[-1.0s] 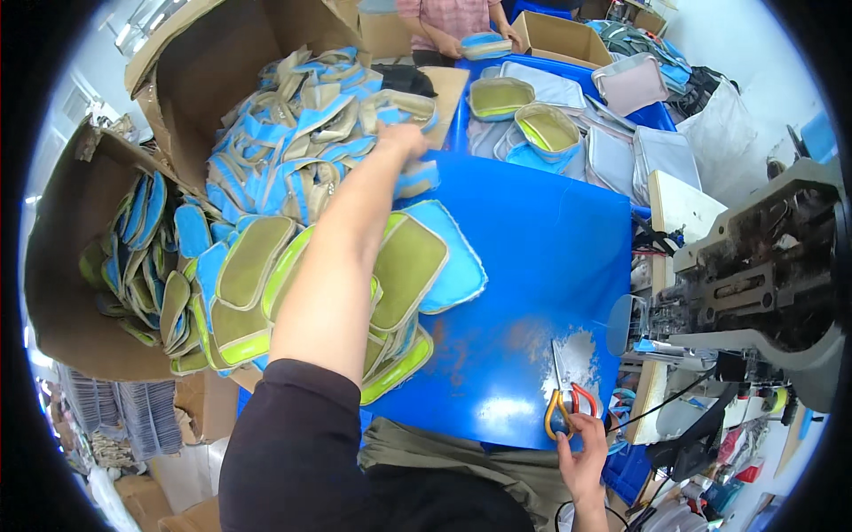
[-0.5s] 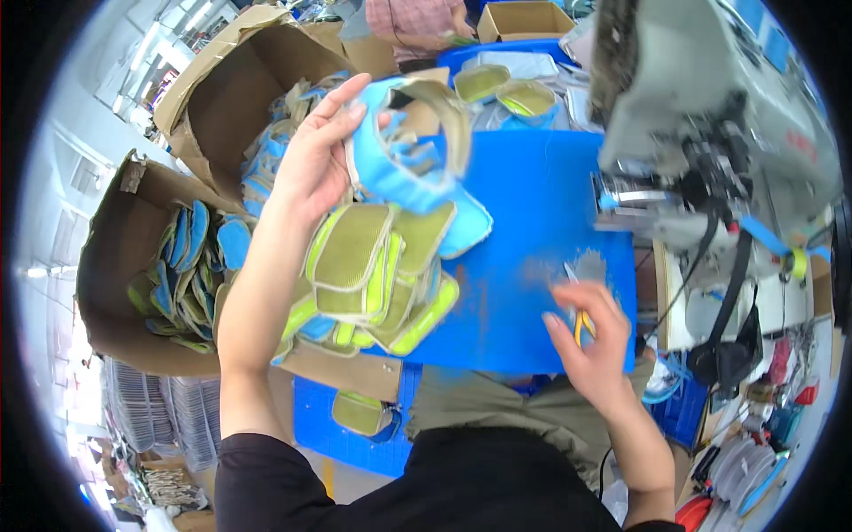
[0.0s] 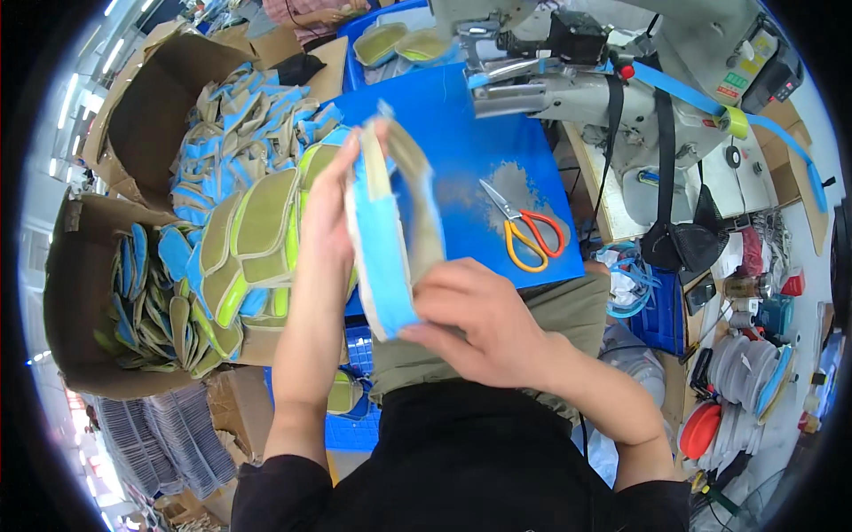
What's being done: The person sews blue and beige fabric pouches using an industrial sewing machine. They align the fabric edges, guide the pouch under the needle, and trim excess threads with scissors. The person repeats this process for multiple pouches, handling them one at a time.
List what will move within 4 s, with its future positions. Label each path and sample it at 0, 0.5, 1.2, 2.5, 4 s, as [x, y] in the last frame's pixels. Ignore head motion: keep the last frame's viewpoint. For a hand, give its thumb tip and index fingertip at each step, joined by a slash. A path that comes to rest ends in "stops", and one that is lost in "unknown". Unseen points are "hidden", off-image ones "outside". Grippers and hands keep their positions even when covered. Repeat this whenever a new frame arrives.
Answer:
blue and beige fabric zipper loop: [390, 233] [427, 235] [425, 271] [422, 270] [426, 325]
left hand: [350, 138]/[369, 125] [336, 134]/[349, 126] [392, 227]/[405, 216] [364, 239]/[361, 208] [289, 179]/[286, 156]
right hand: [409, 326]/[418, 314] [495, 330]/[504, 321] [454, 300]/[458, 296] [463, 293]/[470, 292] [473, 362]/[455, 355]

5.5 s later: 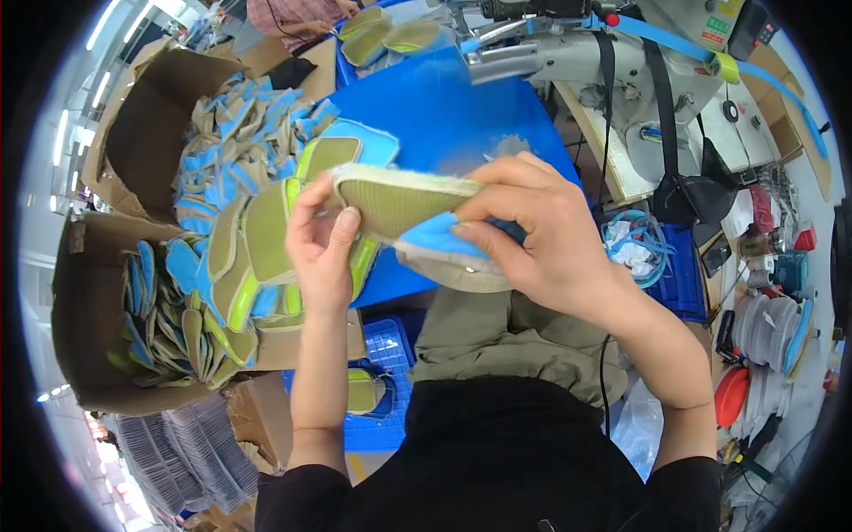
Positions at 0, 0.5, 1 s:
blue and beige fabric zipper loop: [453, 250] [472, 256] [463, 257]
olive mesh fabric panel: [402, 201] [454, 185] [472, 212]
left hand: [349, 211]/[334, 181] [460, 206]/[472, 221] [441, 219]/[430, 213]
right hand: [475, 236]/[474, 224] [498, 242]/[500, 232] [501, 250]/[507, 244]

